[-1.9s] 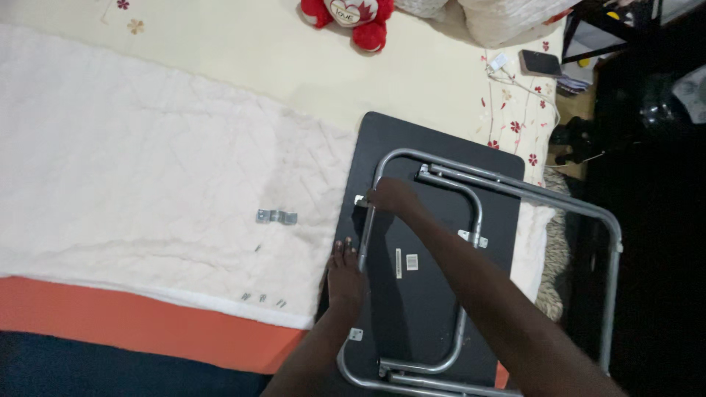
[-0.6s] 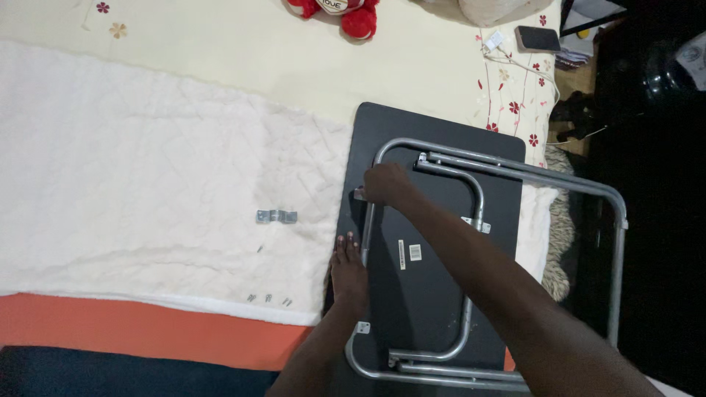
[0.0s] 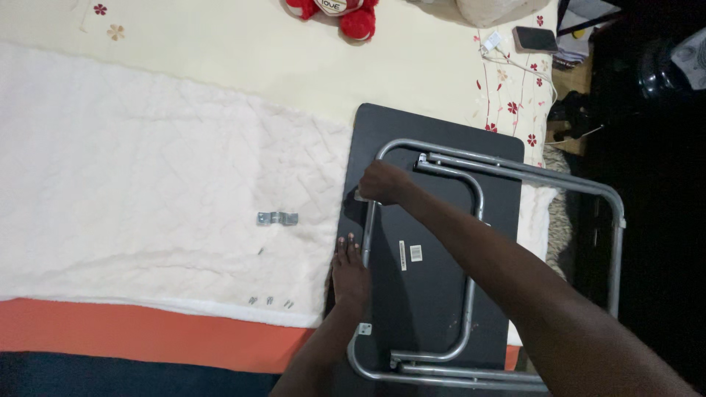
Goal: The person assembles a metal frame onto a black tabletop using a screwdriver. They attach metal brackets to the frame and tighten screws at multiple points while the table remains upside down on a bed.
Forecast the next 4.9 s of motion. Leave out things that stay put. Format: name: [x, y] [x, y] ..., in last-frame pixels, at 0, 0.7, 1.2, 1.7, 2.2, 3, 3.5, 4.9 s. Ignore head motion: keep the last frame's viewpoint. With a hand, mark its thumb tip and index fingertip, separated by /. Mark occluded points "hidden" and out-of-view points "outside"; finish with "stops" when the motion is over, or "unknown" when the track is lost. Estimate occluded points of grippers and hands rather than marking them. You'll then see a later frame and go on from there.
left hand: [362, 271]/[355, 246] [359, 270]/[354, 244] [360, 271]/[354, 244] [357, 300]/[353, 246] [362, 305]/[353, 246] [365, 303]/[354, 245] [364, 304]/[354, 246] [361, 295]/[354, 242]
right hand: [375, 197]/[382, 191] [370, 195]/[376, 192] [371, 195]/[375, 193] [366, 192]/[372, 186] [356, 183]/[358, 184] [360, 181]/[362, 179] [363, 193]/[364, 182] [367, 184]/[381, 188]

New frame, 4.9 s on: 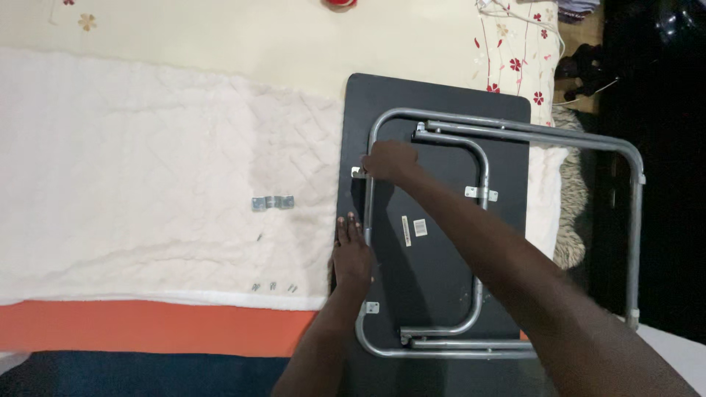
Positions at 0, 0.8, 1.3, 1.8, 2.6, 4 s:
right hand: [363, 160]/[378, 164] [357, 169]/[365, 166] [363, 171]/[367, 163] [352, 168]/[353, 164] [364, 163]/[368, 164] [363, 173]/[364, 172]

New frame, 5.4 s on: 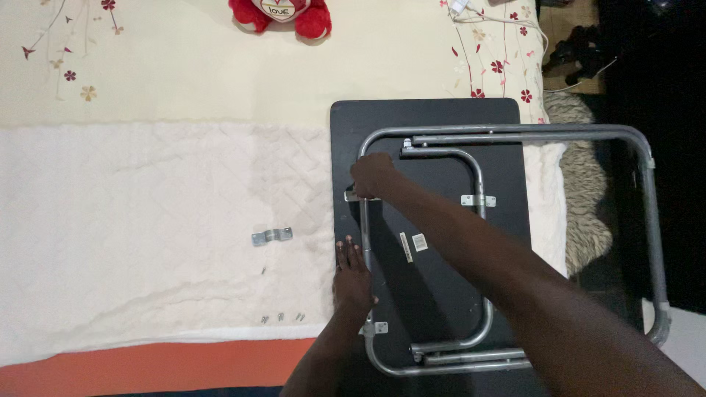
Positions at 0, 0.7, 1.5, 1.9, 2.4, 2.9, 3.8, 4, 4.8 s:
orange and black screwdriver: [354, 185] hidden hidden hidden hidden hidden [377, 245] [382, 244] [383, 242]
left hand: [375, 303]/[355, 245] [375, 301]/[355, 242] [374, 301]/[354, 244] [374, 302]/[354, 244] [374, 304]/[354, 245] [375, 303]/[354, 244] [377, 299]/[354, 241] [379, 302]/[356, 245] [350, 196]/[351, 192]
right hand: [363, 192]/[365, 181] [352, 190]/[355, 178] [352, 197]/[359, 185] [351, 197]/[359, 186] [355, 193]/[361, 185] [357, 190]/[347, 174] [391, 230]/[397, 256] [391, 230]/[398, 260] [393, 231]/[401, 264]

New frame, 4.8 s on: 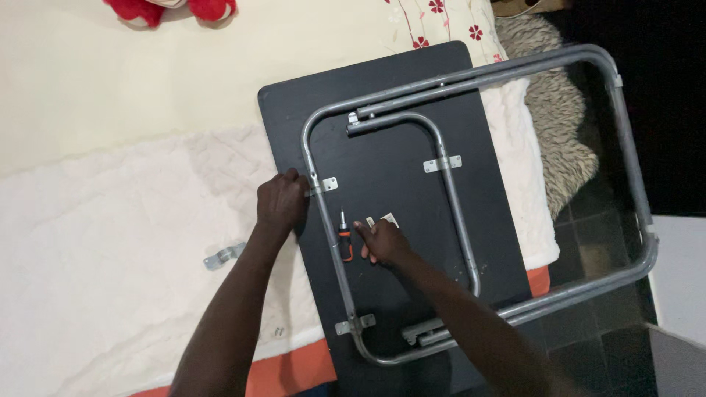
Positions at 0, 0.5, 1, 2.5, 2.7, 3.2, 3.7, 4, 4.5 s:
orange and black screwdriver: [345, 240] [345, 240] [345, 240] [345, 240] [345, 240] [344, 228] [363, 214] [356, 176] [352, 168]
small metal screw: hidden hidden [306, 221] [228, 281] stops
left hand: [301, 194]/[301, 190] [305, 191]/[296, 195] [306, 219]/[304, 218] [208, 289]/[206, 285] [287, 281]/[274, 266] [331, 236]/[303, 224] [333, 235]/[304, 223] [337, 233]/[305, 223] [340, 233]/[306, 223]
right hand: [356, 222]/[370, 255] [355, 223]/[367, 254] [352, 223]/[367, 254] [356, 217]/[372, 249] [356, 217]/[372, 248] [346, 225]/[363, 249] [367, 218]/[366, 228] [362, 179]/[368, 179] [359, 170]/[369, 169]

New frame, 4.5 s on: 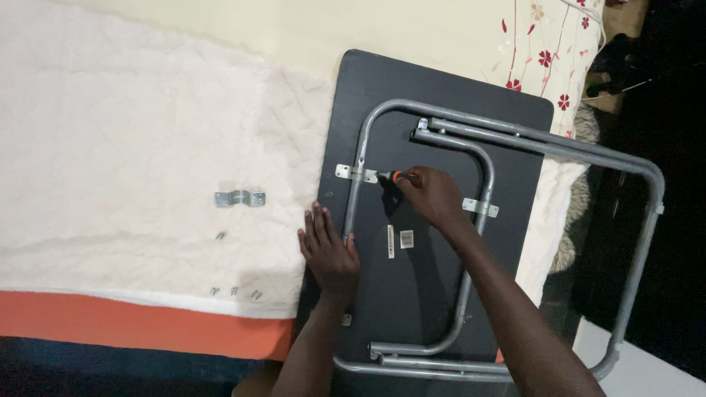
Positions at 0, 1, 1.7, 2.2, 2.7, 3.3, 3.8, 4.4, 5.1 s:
right hand: [399, 181]/[406, 183] [396, 177]/[411, 199] [393, 172]/[410, 196] [385, 173]/[403, 181] [381, 170]/[405, 177] [389, 171]/[411, 175] [387, 180]/[408, 191] [387, 181]/[412, 192] [410, 186]/[419, 180]

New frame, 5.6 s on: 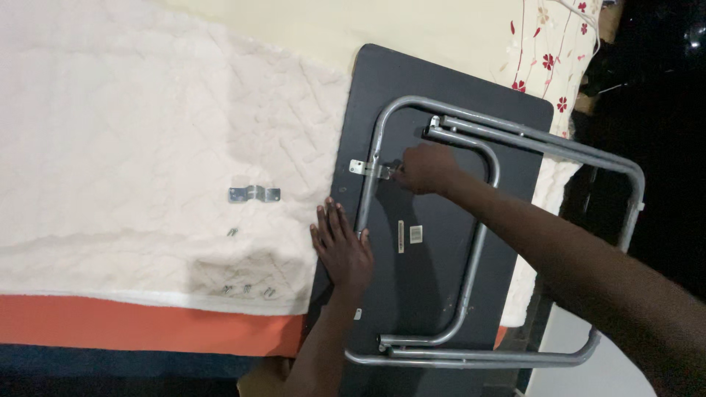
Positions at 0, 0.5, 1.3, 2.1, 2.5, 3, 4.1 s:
orange and black screwdriver: [397, 170] [386, 171] [382, 172] [382, 168] [387, 170] [391, 172] [388, 164]
right hand: [398, 178]/[420, 182] [391, 178]/[410, 183] [405, 184]/[419, 179] [386, 168]/[405, 179] [408, 177]/[419, 172] [393, 170]/[407, 187] [377, 166]/[395, 162]

